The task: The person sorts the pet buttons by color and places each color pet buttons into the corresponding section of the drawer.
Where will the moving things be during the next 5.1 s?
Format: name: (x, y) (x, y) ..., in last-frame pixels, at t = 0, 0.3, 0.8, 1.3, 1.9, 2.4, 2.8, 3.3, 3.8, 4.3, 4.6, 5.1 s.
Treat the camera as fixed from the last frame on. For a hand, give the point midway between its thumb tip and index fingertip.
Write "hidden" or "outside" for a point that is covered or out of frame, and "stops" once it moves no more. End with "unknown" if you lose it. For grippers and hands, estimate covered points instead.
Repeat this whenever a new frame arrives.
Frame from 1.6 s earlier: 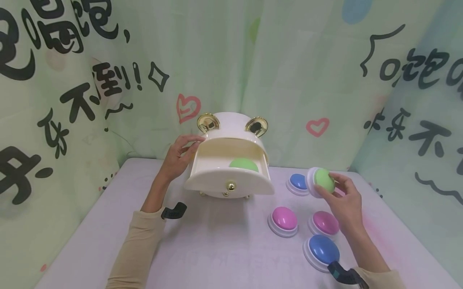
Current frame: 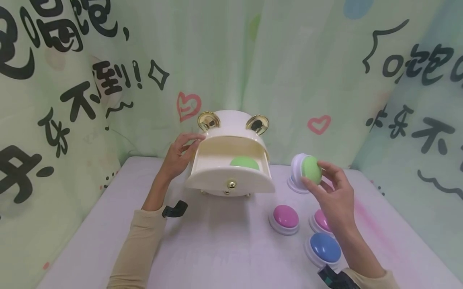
green pet button: (307, 171) (301, 168) (294, 165) (282, 158) (268, 154) (260, 152) (255, 152) (238, 146) stops
right hand: (314, 170) (309, 166) (302, 164) (291, 156) (277, 152) (270, 150) (265, 151) (263, 153) (273, 152) (274, 162) (266, 170) (254, 184)

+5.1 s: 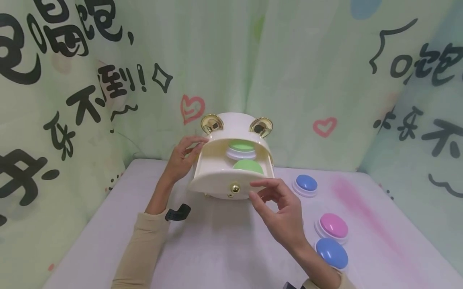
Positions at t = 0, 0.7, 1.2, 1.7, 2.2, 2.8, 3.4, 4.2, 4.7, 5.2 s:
white arched drawer with gold knob: (234, 176) (234, 176) (235, 175) (234, 172) (234, 166) (234, 158) (235, 152) stops
right hand: (258, 188) (249, 193) (246, 192) (244, 187) (242, 174) (243, 164) (244, 159) (244, 165) (243, 182) (239, 179)

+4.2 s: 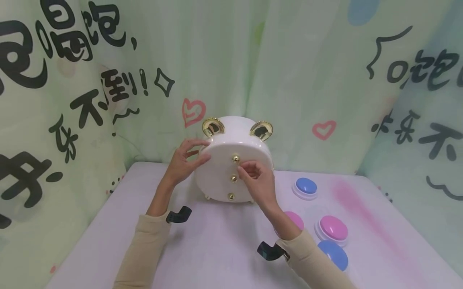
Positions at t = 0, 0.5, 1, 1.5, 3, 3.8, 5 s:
white rectangular drawer with gold knob: (234, 178) (234, 178) (234, 180) (234, 179) (234, 188) stops
right hand: (245, 167) (243, 185) (239, 181) (238, 180) (237, 202) (239, 208) (271, 222)

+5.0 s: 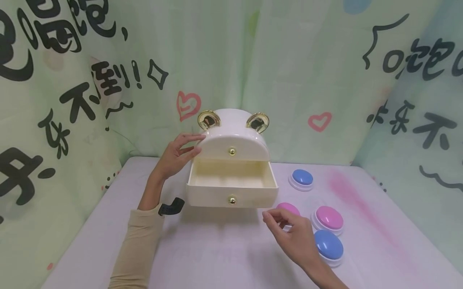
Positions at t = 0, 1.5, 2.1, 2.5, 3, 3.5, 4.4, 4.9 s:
blue pet button: (328, 246) (323, 243) (324, 244) (322, 240) (314, 224) (313, 206) (294, 179) (273, 170)
right hand: (268, 214) (320, 234) (322, 236) (320, 230) (316, 214) (319, 199) (302, 174) (280, 166)

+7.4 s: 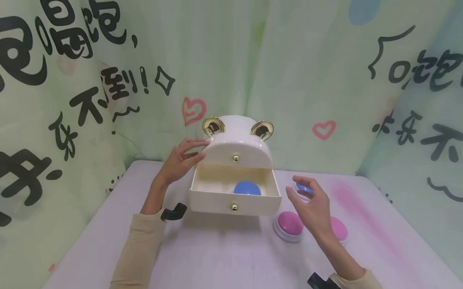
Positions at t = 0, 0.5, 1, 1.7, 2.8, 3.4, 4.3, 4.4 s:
right hand: (295, 183) (297, 188) (299, 187) (305, 187) (310, 187) (313, 186) (310, 183) (309, 183)

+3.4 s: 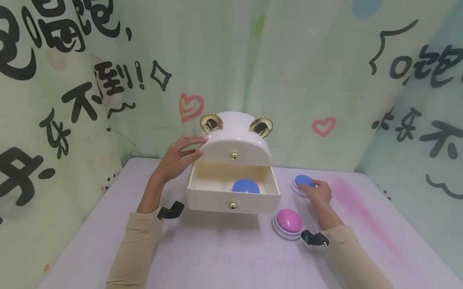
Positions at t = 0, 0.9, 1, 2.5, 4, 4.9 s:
blue pet button: (303, 185) (303, 184) (302, 183) (308, 178) (297, 170) (285, 171)
right hand: (311, 183) (309, 180) (308, 181) (316, 174) (306, 166) (293, 171)

